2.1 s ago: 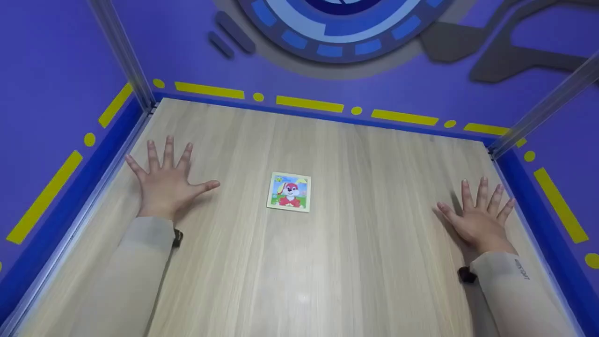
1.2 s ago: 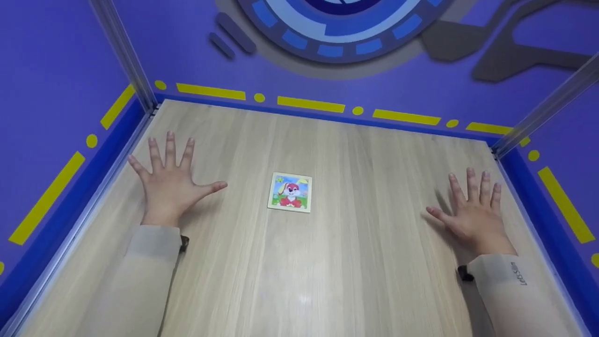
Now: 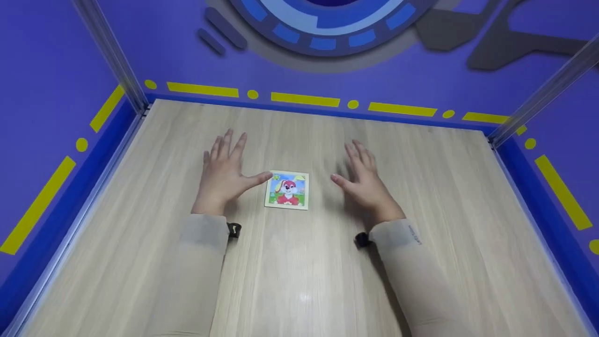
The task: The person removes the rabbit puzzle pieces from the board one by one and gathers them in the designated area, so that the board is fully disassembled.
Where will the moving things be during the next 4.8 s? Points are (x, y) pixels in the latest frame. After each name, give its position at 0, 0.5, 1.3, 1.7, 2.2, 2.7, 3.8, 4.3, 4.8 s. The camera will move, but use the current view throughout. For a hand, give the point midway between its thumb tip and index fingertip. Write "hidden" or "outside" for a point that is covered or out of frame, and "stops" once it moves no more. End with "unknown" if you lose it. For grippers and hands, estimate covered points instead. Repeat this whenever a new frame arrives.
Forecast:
left hand: (262, 157) (280, 165) (282, 188) stops
right hand: (342, 162) (307, 162) (288, 181) stops

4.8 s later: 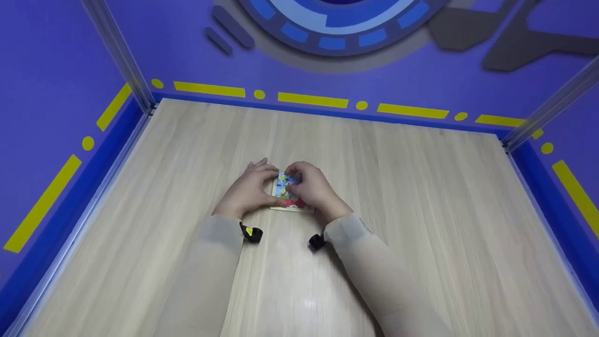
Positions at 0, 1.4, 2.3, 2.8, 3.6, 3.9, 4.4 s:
blue and green corner puzzle piece: (284, 178) (321, 168) (351, 164) stops
right hand: (290, 184) (327, 171) (359, 167) (347, 164) (298, 183) stops

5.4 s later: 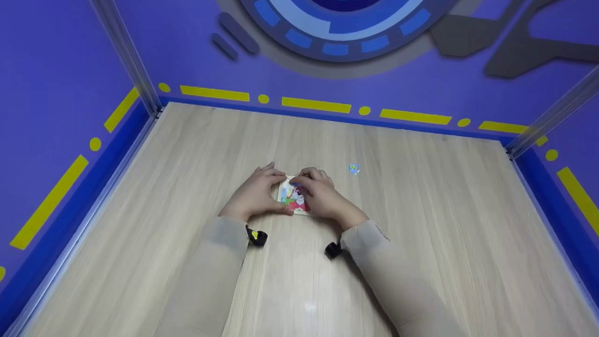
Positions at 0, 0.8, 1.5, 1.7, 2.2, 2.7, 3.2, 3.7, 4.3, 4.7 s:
blue and red edge puzzle piece: (296, 185) (298, 184) (296, 184) (297, 184) (297, 183) (321, 172) (364, 166) (374, 170) stops
right hand: (299, 189) (301, 187) (300, 187) (300, 187) (301, 188) (327, 179) (368, 174) (379, 176) (367, 171) (339, 165)

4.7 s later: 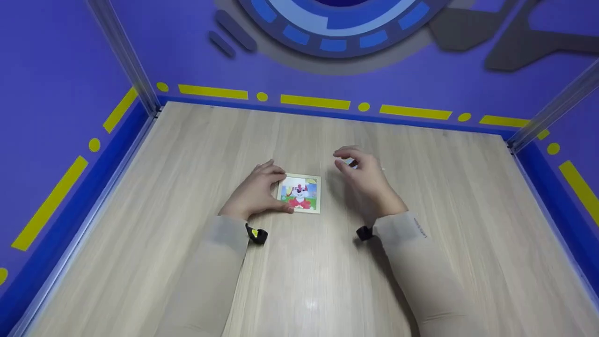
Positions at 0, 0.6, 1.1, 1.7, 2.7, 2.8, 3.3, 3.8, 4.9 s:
blue and yellow corner puzzle piece: (312, 183) (312, 183) (311, 186) (311, 187) (311, 186) (312, 187) (314, 184) (317, 181) (382, 158)
right hand: (338, 162) (317, 178) (310, 193) (310, 192) (310, 191) (311, 191) (313, 189) (319, 181) (387, 160)

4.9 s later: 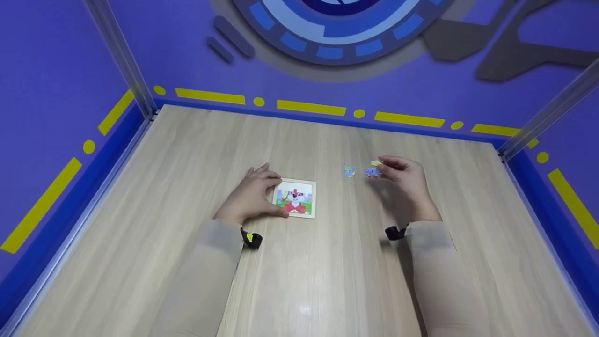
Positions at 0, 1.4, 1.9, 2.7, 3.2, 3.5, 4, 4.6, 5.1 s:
blue and yellow corner puzzle piece: (376, 164) (393, 177) stops
right hand: (381, 166) (401, 175) (396, 164) (321, 166) (304, 177) (298, 184) (292, 199) stops

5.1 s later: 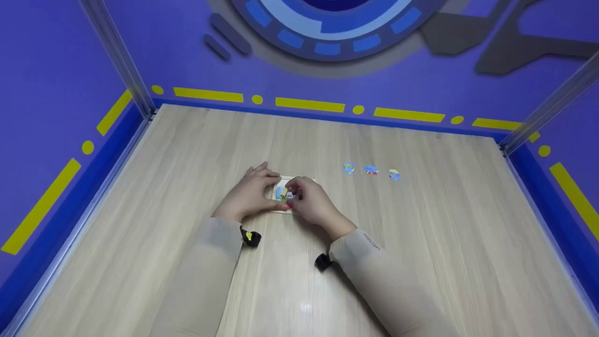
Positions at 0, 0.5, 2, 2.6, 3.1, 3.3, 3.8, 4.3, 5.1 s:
puzzle piece with yellow rabbit ear: (281, 192) (281, 192) (347, 183) (351, 187) stops
right hand: (291, 198) (291, 197) (353, 186) (356, 189) (352, 189) (345, 190) (308, 188) (298, 190) (297, 197)

